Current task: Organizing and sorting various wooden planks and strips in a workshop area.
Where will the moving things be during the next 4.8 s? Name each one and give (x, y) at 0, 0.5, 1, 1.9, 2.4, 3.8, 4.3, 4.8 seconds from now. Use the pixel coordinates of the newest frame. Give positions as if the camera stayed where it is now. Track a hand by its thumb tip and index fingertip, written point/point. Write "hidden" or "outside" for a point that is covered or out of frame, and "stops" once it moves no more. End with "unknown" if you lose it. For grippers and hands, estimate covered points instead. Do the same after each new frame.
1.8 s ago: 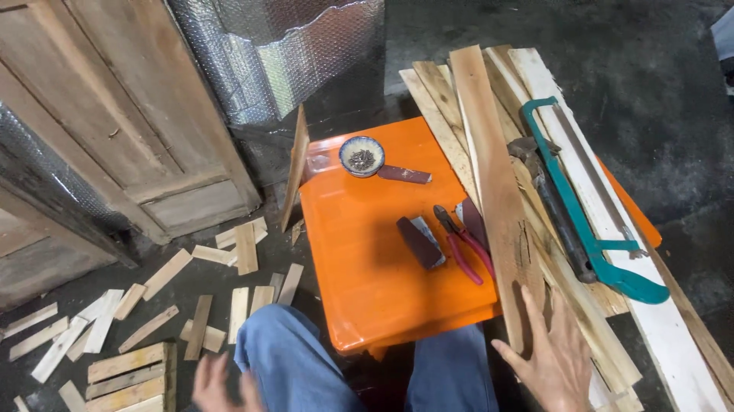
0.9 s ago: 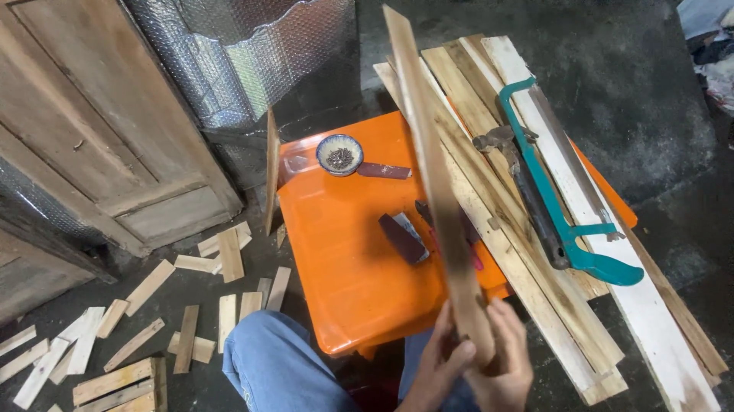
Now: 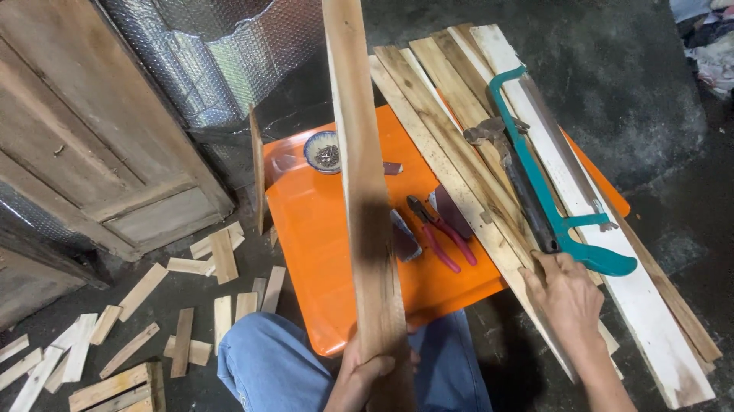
cracked reddish-brown plank: (367, 195) (377, 201) (418, 207) (423, 196) (423, 199) (418, 202) (414, 202) (421, 201)
knotty yellowish plank: (484, 192) (484, 192) (513, 196) (497, 205) (484, 204) (456, 209) stops
pale cream plank: (471, 211) (471, 211) (471, 211) (471, 211) (471, 211) (498, 202) (494, 207) (494, 207)
left hand: (390, 366)/(406, 325) (400, 359)/(420, 323) (445, 319)/(457, 297) (464, 308)/(462, 278) (472, 305)/(461, 273) (465, 309)/(458, 279) (456, 311)/(449, 274) (470, 318)/(463, 271)
right hand: (522, 270)/(541, 253) (586, 316)/(600, 308) (580, 336)/(601, 321) (570, 330)/(577, 325) (567, 332)/(559, 332) (559, 350)/(577, 322) (511, 339)/(516, 314) (536, 327)/(533, 315)

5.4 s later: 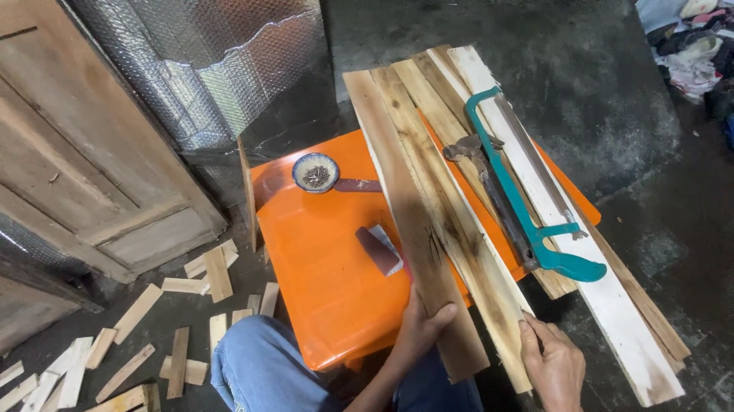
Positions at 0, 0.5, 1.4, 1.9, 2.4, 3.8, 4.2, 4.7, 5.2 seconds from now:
teal hacksaw: (509, 193) (509, 193) (520, 189) (409, 209) (381, 241) stops
claw hammer: (495, 196) (495, 196) (495, 196) (495, 196) (495, 196) (464, 212) (462, 220) stops
long white plank: (552, 207) (552, 207) (552, 207) (552, 207) (552, 207) (552, 207) (552, 207) (558, 213) (579, 218)
left hand: (453, 308)/(433, 278) (446, 308)/(422, 268) (443, 314)/(408, 270) (432, 313)/(417, 271) (394, 282)/(389, 262) (395, 283)/(395, 267) stops
right hand: (525, 327)/(524, 315) (526, 280)/(553, 250) (548, 233)/(559, 266) (439, 261)/(452, 275) (404, 293)/(416, 294) (479, 264)/(491, 251) (536, 251)/(563, 231) (574, 276)/(596, 237) (608, 256)/(607, 242)

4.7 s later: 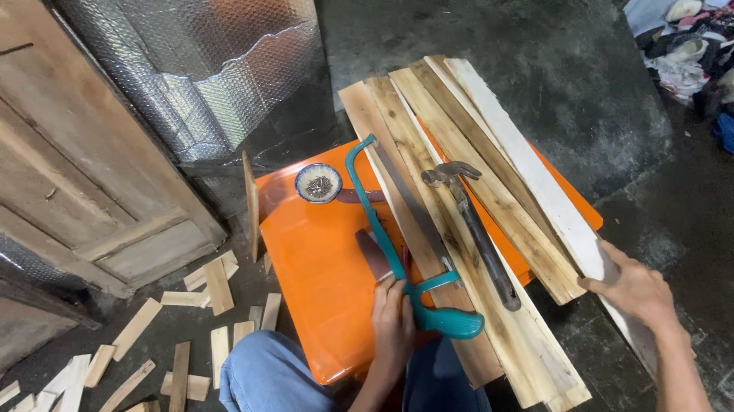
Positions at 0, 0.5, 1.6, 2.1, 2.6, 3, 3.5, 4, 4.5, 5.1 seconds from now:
long white plank: (562, 217) (583, 222) (486, 212) (457, 219) (475, 265) (480, 304) (481, 301) (482, 287) (487, 283) (492, 284)
left hand: (403, 296)/(405, 281) (404, 294)/(405, 280) (396, 329)/(400, 316) (278, 344)/(284, 328) (236, 359)/(249, 343) (250, 385)/(265, 364) (266, 392)/(277, 372) (270, 386)/(280, 368) (267, 383)/(277, 366) (287, 390)/(294, 371)
right hand: (580, 280)/(600, 241) (613, 260)/(611, 245) (500, 205)/(479, 210) (479, 200)/(466, 211) (490, 258)/(474, 255) (500, 294)/(500, 301) (496, 288)/(497, 290) (488, 289)/(483, 301) (484, 289)/(487, 243) (490, 286)/(504, 261)

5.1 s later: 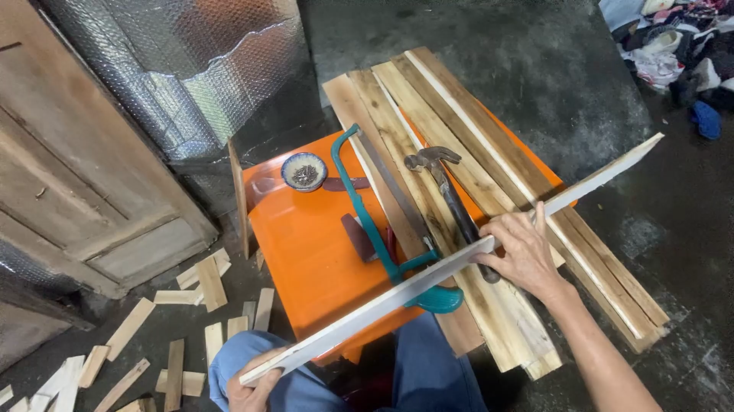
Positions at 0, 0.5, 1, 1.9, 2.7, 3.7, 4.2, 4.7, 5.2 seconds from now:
long white plank: (470, 254) (460, 229) (430, 234) (398, 258) (400, 260) (405, 262) (409, 259) stops
short dark brown plank: (239, 197) (239, 197) (239, 197) (275, 271) (264, 276) (207, 208) (228, 212) (230, 214) (222, 219)
left hand: (279, 367)/(285, 350) (282, 353)/(282, 336) (287, 348)/(289, 331) (278, 351)/(287, 332) (279, 358)/(288, 340) (280, 367)/(291, 346) (287, 360)/(292, 350) (294, 357)/(285, 360) (289, 357)/(259, 325)
right hand: (471, 260)/(484, 235) (458, 238)/(475, 213) (370, 164)/(364, 141) (264, 271)/(253, 250) (264, 307)/(260, 303) (238, 313)/(223, 253) (241, 300)/(236, 245) (241, 304)/(234, 247) (244, 309)/(230, 254)

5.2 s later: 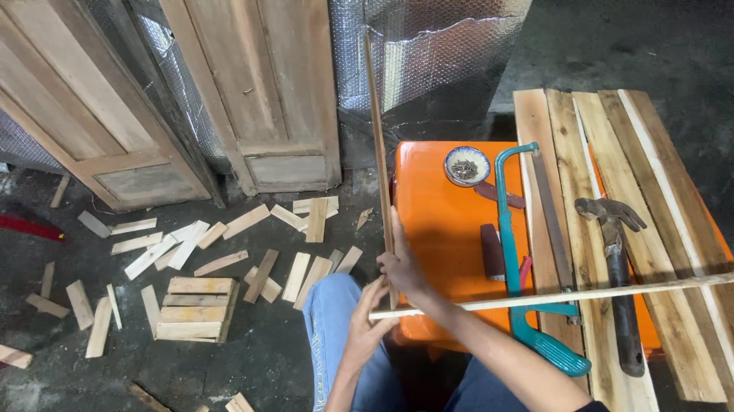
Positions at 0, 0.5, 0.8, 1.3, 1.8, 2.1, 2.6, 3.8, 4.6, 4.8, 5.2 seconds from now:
long white plank: (568, 296) (568, 297) (570, 297) (569, 296) (568, 294) (571, 296) (572, 296) (582, 288) (600, 286) (609, 286) (621, 298)
short dark brown plank: (382, 172) (390, 175) (390, 175) (386, 174) (381, 174) (383, 183) (383, 187) (376, 241) (390, 249) stops
left hand: (399, 317)/(382, 276) (400, 317)/(389, 281) (400, 318)/(389, 282) (400, 316)/(386, 276) (400, 312)/(384, 271) (403, 314)/(384, 268) (403, 315)/(386, 270) (402, 314)/(388, 277) (375, 308)/(396, 285) (369, 307)/(395, 285) (357, 285)/(391, 295)
right hand: (382, 256)/(391, 205) (383, 254)/(398, 205) (384, 257)/(398, 206) (380, 255)/(393, 206) (379, 254)/(390, 206) (377, 254)/(393, 206) (383, 254)/(396, 207) (384, 271)/(376, 244) (532, 281)/(542, 251) (558, 278)/(558, 290) (567, 300)/(572, 313)

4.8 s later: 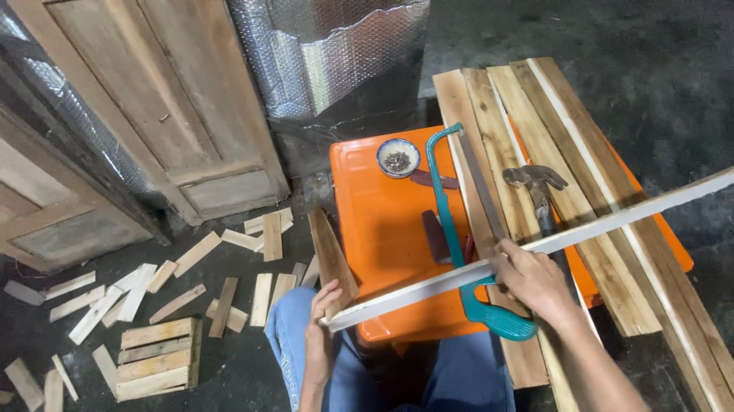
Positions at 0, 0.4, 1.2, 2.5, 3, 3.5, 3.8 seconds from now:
teal hacksaw: (451, 232) (451, 232) (451, 232) (449, 228) (452, 231) (434, 234) (434, 236)
long white plank: (528, 252) (545, 259) (651, 218) (589, 207) stops
short dark brown plank: (330, 257) (333, 261) (336, 264) (334, 259) (334, 262) (330, 264) (308, 243)
left hand: (315, 323)/(343, 292) (302, 301)/(340, 303) (336, 311)/(301, 284) (334, 303)/(328, 283) (335, 304)/(326, 277) (332, 310)/(325, 280) (320, 326)/(301, 286)
right hand: (492, 251)/(495, 261) (505, 270)/(512, 280) (670, 284)/(638, 261) (460, 319)/(469, 266) (475, 316)/(461, 271) (437, 318)/(437, 273) (445, 309)/(446, 277)

